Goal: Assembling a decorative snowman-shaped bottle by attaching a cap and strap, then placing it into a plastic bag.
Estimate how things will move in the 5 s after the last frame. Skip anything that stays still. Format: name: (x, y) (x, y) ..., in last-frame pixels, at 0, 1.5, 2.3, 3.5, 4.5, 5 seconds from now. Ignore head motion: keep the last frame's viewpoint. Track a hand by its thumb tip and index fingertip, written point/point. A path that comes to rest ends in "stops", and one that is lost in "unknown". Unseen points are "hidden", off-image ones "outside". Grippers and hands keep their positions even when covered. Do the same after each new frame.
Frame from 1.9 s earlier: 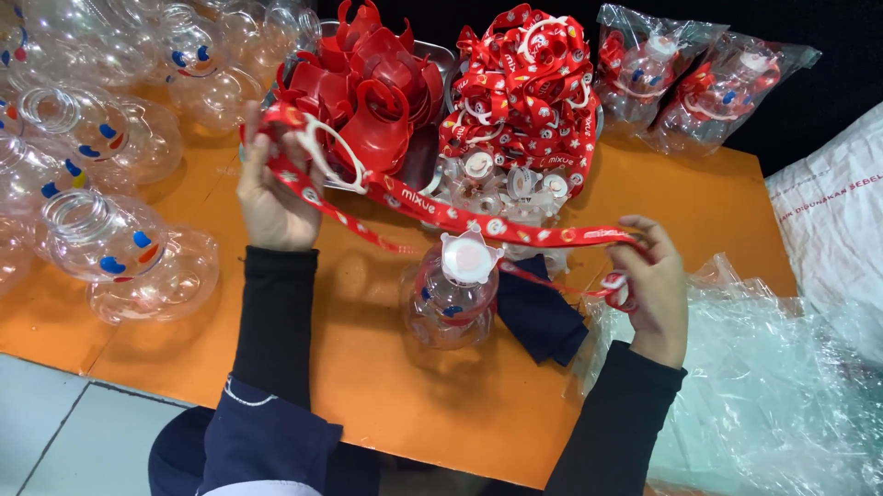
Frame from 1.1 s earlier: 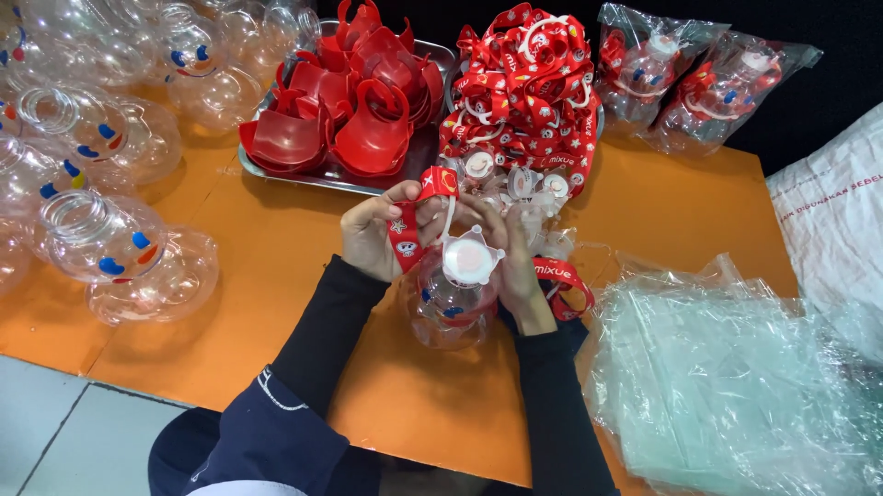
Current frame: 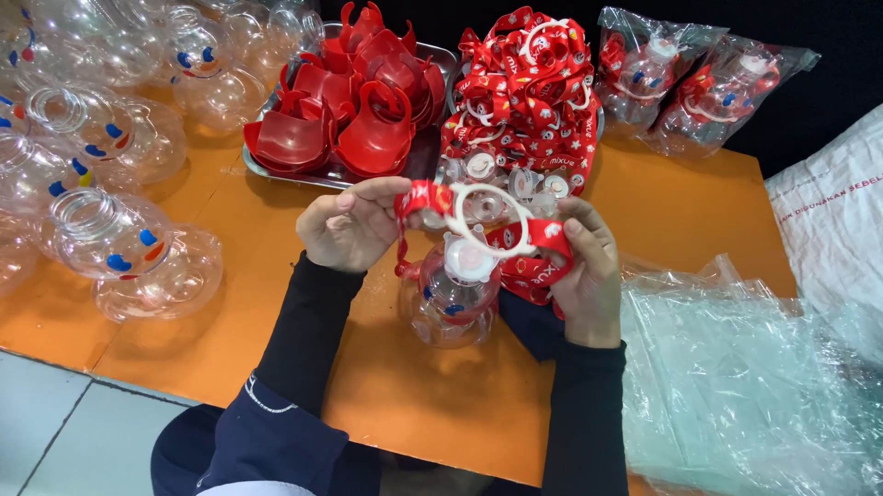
clear snowman bottle with white crown cap: (450, 295) (450, 295) (479, 294) (465, 295) stops
red printed strap with white ring: (494, 227) (490, 259) (502, 271) (496, 275) (488, 277) (489, 279)
left hand: (347, 204)/(411, 176) (473, 275)/(490, 222) (481, 272)/(479, 206) (445, 244)/(458, 229) (413, 234)/(440, 216) (460, 224)/(441, 244)
right hand: (574, 224)/(565, 204) (515, 271)/(524, 266) (496, 271)/(510, 229) (476, 277)/(504, 231) (502, 263)/(502, 224) (511, 250)/(506, 264)

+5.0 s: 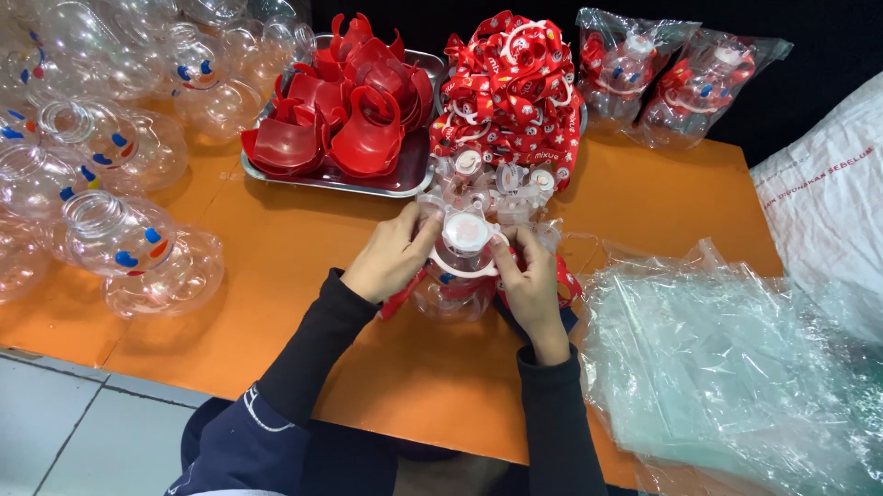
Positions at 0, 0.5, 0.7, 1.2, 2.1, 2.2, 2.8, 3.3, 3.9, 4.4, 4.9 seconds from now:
left hand: (446, 213)/(430, 234) (442, 221)/(432, 246) (455, 222)/(444, 248) (437, 215)/(422, 243) (425, 218)/(415, 245) (425, 221)/(416, 249) (423, 224)/(415, 253) (416, 225)/(411, 251) (426, 228)/(421, 215) (421, 251)/(449, 224) (471, 306)/(444, 234)
right hand: (495, 236)/(491, 250) (496, 243)/(499, 270) (492, 241)/(499, 275) (495, 232)/(498, 264) (500, 231)/(496, 249) (502, 235)/(499, 252) (496, 239)/(491, 254) (503, 251)/(497, 262) stops

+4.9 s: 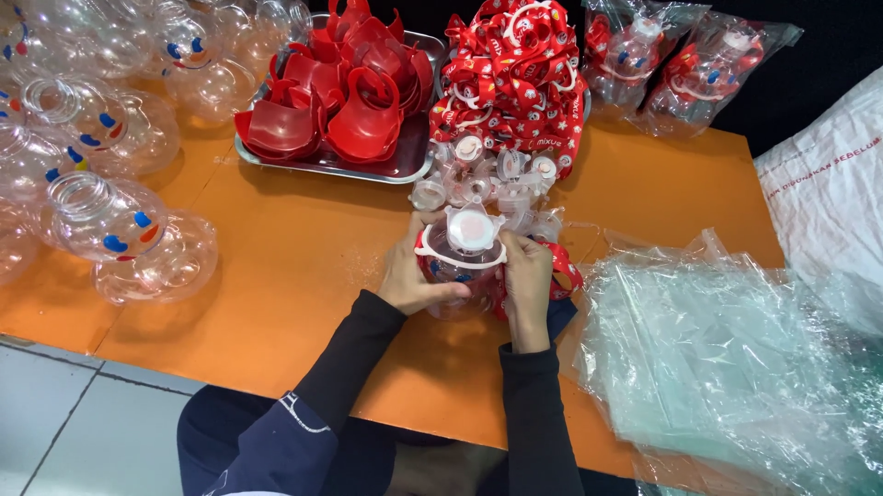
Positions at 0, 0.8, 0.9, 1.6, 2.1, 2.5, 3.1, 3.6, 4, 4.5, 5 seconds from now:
red printed strap with white ring: (483, 262) (489, 260) (490, 262) (506, 265) (508, 266) (507, 265) (507, 263) (514, 269) (521, 268) (524, 268) (528, 267)
left hand: (470, 294)/(443, 221) (471, 277)/(441, 219) (474, 280)/(445, 221) (449, 269)/(449, 219) (432, 276)/(448, 219) (431, 279)/(449, 218) (437, 281)/(452, 217) (474, 295)/(450, 210) (472, 294)/(450, 202) (470, 298)/(453, 210) (469, 299)/(451, 219)
right hand: (498, 240)/(494, 254) (448, 287)/(489, 232) (457, 284)/(498, 237) (457, 289)/(490, 268) (458, 289)/(491, 280) (458, 289)/(493, 284) (461, 285)/(517, 276) (545, 259)/(544, 218) (449, 281)/(491, 205) (452, 274)/(493, 214) (482, 258)/(490, 218)

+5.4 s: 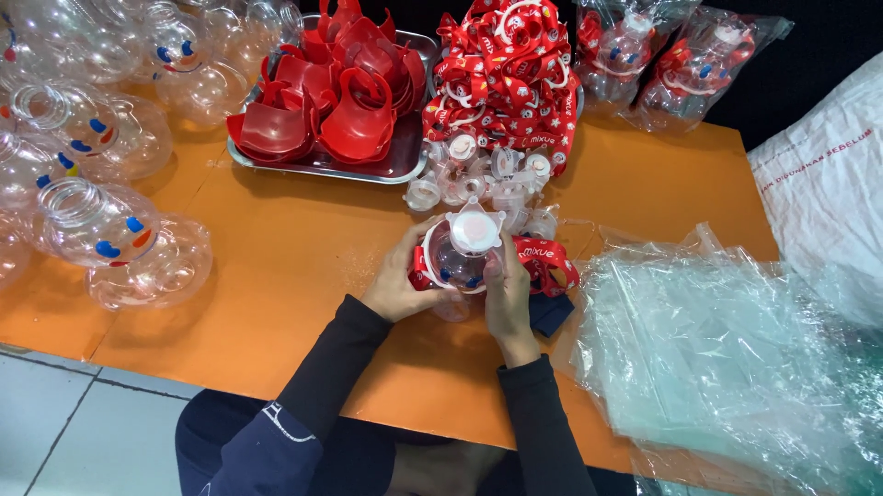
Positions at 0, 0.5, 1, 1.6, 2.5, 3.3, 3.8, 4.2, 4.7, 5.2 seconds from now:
left hand: (461, 300)/(441, 227) (456, 288)/(449, 217) (442, 279)/(444, 223) (423, 256)/(444, 224) (459, 300)/(446, 238) (491, 310)/(478, 217) (482, 292)/(455, 219) (486, 300)/(461, 223) (488, 314)/(460, 196) (457, 294)/(441, 246)
right hand: (494, 260)/(485, 221) (494, 276)/(488, 227) (445, 290)/(492, 227) (451, 293)/(493, 232) (469, 293)/(493, 238) (505, 287)/(502, 260) (493, 294)/(502, 274) (497, 312)/(493, 300) (478, 298)/(518, 277) (529, 303)/(549, 283)

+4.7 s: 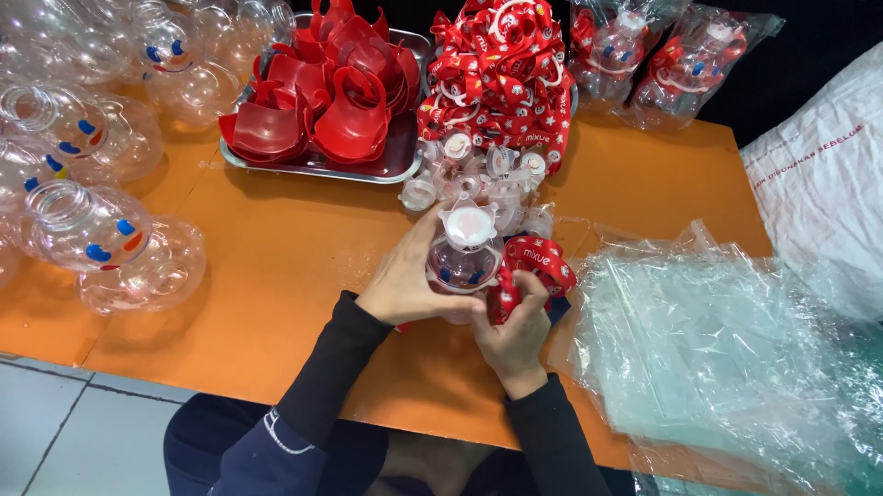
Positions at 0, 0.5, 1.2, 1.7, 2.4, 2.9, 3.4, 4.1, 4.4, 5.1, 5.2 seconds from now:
clear snowman bottle with white crown cap: (462, 265) (468, 266) (480, 270) (482, 275) (470, 273) (452, 258) (453, 266) (455, 263) (460, 265) (447, 262) (451, 264)
red printed strap with white ring: (521, 276) (519, 273) (457, 257) (444, 261) (454, 277) (501, 268) (512, 271) stops
left hand: (488, 313)/(457, 195) (455, 294)/(439, 245) (436, 271)/(421, 277) (415, 251)/(396, 268) (468, 314)/(455, 237) (439, 260)/(436, 234) (422, 246)/(438, 236) (456, 286)/(442, 226) (455, 297)/(435, 228) (446, 295)/(426, 237) (449, 299)/(429, 230)
right hand: (477, 297)/(517, 275) (528, 302)/(548, 281) (447, 307)/(505, 241) (459, 312)/(514, 246) (462, 321)/(524, 222) (470, 279)/(500, 212) (478, 281)/(487, 223) (478, 274)/(485, 219) (441, 313)/(491, 234) (450, 288)/(480, 242) (456, 289)/(483, 246)

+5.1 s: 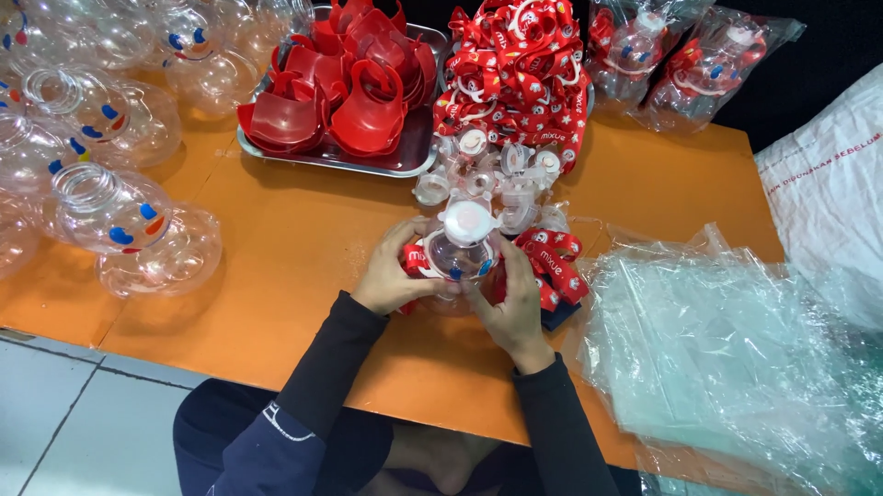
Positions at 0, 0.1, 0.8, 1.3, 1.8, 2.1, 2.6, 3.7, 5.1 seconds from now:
clear snowman bottle with white crown cap: (459, 256) (464, 258) (428, 221) (481, 246) (449, 252) (452, 266) (460, 272) stops
red printed strap with white ring: (524, 265) (526, 265) (496, 234) (537, 221) (518, 272) (523, 284) (542, 285) (538, 296) (544, 292)
clear plastic bag: hidden hidden hidden hidden hidden hidden hidden (724, 352) (317, 235)
left hand: (457, 290)/(439, 232) (460, 294)/(442, 225) (435, 283)/(416, 216) (444, 301)/(464, 210) (437, 318)/(433, 224) (443, 320)/(436, 235) (447, 323)/(438, 232) (428, 310)/(406, 263) (267, 234)/(259, 231)
right hand: (461, 282)/(492, 238) (468, 284)/(495, 242) (478, 308)/(523, 245) (435, 299)/(494, 233) (501, 275)/(528, 240) (493, 291)/(530, 250) (574, 340)/(592, 326) (639, 282)/(647, 254) (449, 314)/(481, 246)

